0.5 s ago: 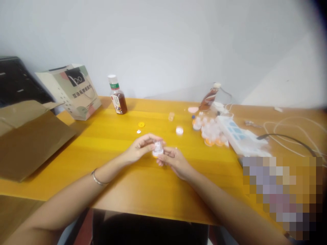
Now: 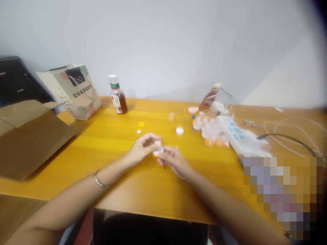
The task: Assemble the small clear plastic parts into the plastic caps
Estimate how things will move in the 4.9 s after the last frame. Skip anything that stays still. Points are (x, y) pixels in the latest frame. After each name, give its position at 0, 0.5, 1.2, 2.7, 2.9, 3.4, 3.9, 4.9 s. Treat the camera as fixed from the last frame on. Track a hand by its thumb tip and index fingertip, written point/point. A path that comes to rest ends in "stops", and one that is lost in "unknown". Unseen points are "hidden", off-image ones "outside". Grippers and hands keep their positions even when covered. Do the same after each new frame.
white cap assembly with orange base: (158, 150) (159, 150) (158, 151) (159, 148) (161, 145) (161, 145) (161, 144) (198, 130)
left hand: (158, 145)/(161, 139) (156, 142)/(161, 138) (154, 145)/(161, 139) (157, 142)/(158, 139) (160, 147)/(162, 142) (161, 147)/(164, 148) (162, 147)/(165, 144) (161, 157)/(163, 149)
right hand: (159, 154)/(157, 154) (159, 154)/(157, 154) (157, 155)/(155, 155) (159, 150)/(156, 153) (163, 147)/(158, 151) (166, 143)/(158, 149) (161, 149)/(157, 151) (197, 129)/(203, 126)

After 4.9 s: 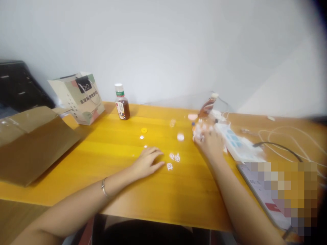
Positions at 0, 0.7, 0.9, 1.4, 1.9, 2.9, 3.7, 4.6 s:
orange plastic disc: (144, 130) (144, 130) (144, 130) (144, 130) (144, 130) (162, 156) (161, 159) (162, 160)
left hand: (164, 162)/(166, 154) (160, 166)/(163, 155) (159, 163)/(163, 155) (143, 137)/(144, 137) (162, 159)/(163, 159) (163, 161)/(165, 152) (132, 155)/(133, 154) (163, 157)/(163, 160)
right hand: (197, 136)/(202, 133) (173, 150)/(173, 150) (173, 150)/(173, 152) (173, 151)/(173, 151) (167, 169)/(164, 147) (169, 165)/(167, 147) (170, 160)/(167, 148) (166, 159)/(165, 159)

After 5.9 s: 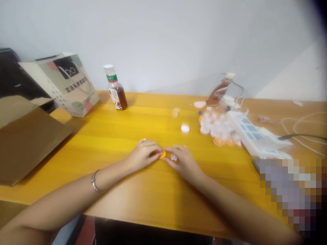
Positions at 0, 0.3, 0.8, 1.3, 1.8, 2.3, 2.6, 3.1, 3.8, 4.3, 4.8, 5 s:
tiny white plastic piece: (144, 140) (144, 140) (144, 140) (144, 140) (144, 139) (144, 139) hidden hidden hidden (164, 149) stops
left hand: (161, 153)/(162, 154) (161, 153)/(162, 154) (158, 157)/(163, 155) (157, 158)/(161, 156) (147, 145)/(152, 142) (144, 140)/(146, 140) (148, 142)/(150, 142) (160, 153)/(161, 154) (162, 155)/(163, 155) (157, 151)/(161, 147) (150, 145)/(151, 146) (151, 145)/(150, 146)

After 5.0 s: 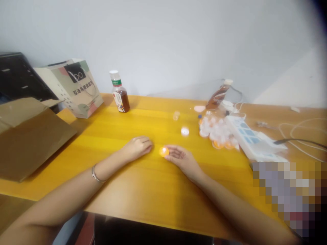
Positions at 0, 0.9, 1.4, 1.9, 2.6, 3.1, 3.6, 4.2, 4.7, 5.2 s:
orange plastic disc: (165, 152) (165, 153) (168, 148) (182, 137) (190, 133) (179, 139) (175, 142) (172, 145) (171, 148) (169, 151)
white plastic cap: (185, 131) (185, 131) (185, 131) (185, 131) (172, 138) (163, 142) (164, 142) (164, 144) (167, 148) (167, 150)
tiny white plastic piece: (153, 148) (163, 154) (168, 150) hidden hidden hidden hidden hidden hidden hidden
clear plastic ring insert: hidden hidden hidden (177, 153) (163, 159) stops
left hand: (152, 147)/(151, 147) (159, 156)/(163, 156) (155, 149)/(161, 145) (171, 163)/(178, 158) (185, 136)/(188, 133) (160, 146)/(168, 138) (164, 146)/(167, 141) (162, 147)/(165, 140) (167, 152)/(171, 143) (166, 153)/(169, 147)
right hand: (166, 156)/(165, 148) (166, 157)/(165, 148) (171, 151)/(170, 143) (183, 141)/(184, 134) (189, 137)/(193, 131) (180, 143)/(182, 135) (176, 147)/(177, 139) (173, 149)/(173, 142) (170, 152)/(171, 145) (170, 154)/(169, 147)

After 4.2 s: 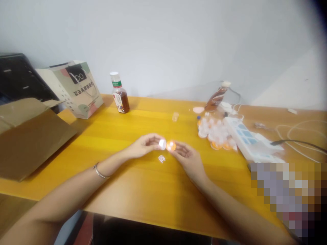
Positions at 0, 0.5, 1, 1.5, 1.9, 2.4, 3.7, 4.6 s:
orange plastic disc: (171, 146) (170, 149) (168, 151) hidden hidden hidden hidden hidden
white plastic cap: (162, 144) (166, 148) (166, 150) (166, 151) (159, 144) stops
clear plastic ring insert: (161, 159) (161, 159) (161, 159) (161, 159) (161, 159) (161, 159) (164, 157) (161, 150)
small clear plastic insert: (176, 151) (176, 151) (176, 151) (176, 151) (176, 151) (177, 151) (170, 148) (170, 148)
left hand: (161, 147)/(164, 141) (166, 152)/(170, 143) (165, 153)/(168, 147) (166, 155)/(170, 148) (160, 150)/(164, 142) (161, 151)/(164, 140) (159, 159)/(161, 158) (158, 148)/(165, 144)
right hand: (171, 150)/(172, 142) (169, 153)/(169, 145) (169, 154)/(168, 147) (168, 154)/(168, 148) (178, 146)/(178, 137) (178, 149)/(181, 150) (169, 156)/(167, 159) (164, 152)/(161, 149)

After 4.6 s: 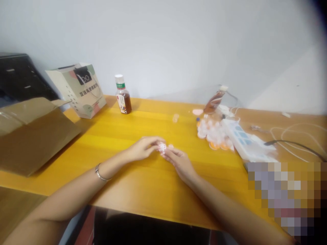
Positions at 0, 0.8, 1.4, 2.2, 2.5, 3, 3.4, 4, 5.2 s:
clear plastic ring insert: (162, 148) (163, 150) (164, 150) (164, 151) (163, 151) (171, 144) (176, 142) (173, 144) (162, 150)
clear plastic ring insert: hidden (164, 157) (164, 157) (164, 157) (164, 157) hidden hidden hidden (160, 148)
left hand: (159, 147)/(166, 143) (161, 147)/(167, 146) (162, 147)/(168, 145) (164, 148)/(166, 146) (163, 148)/(166, 147) (162, 147)/(168, 141) (167, 157)/(175, 153) (163, 156)/(166, 155) (160, 149)/(167, 147)
right hand: (165, 150)/(162, 148) (165, 150)/(162, 148) (165, 152)/(163, 150) (164, 152)/(163, 151) (164, 154)/(163, 154) (174, 145)/(175, 142) (176, 143)/(177, 140) (174, 144)/(174, 142) (166, 152)/(165, 152)

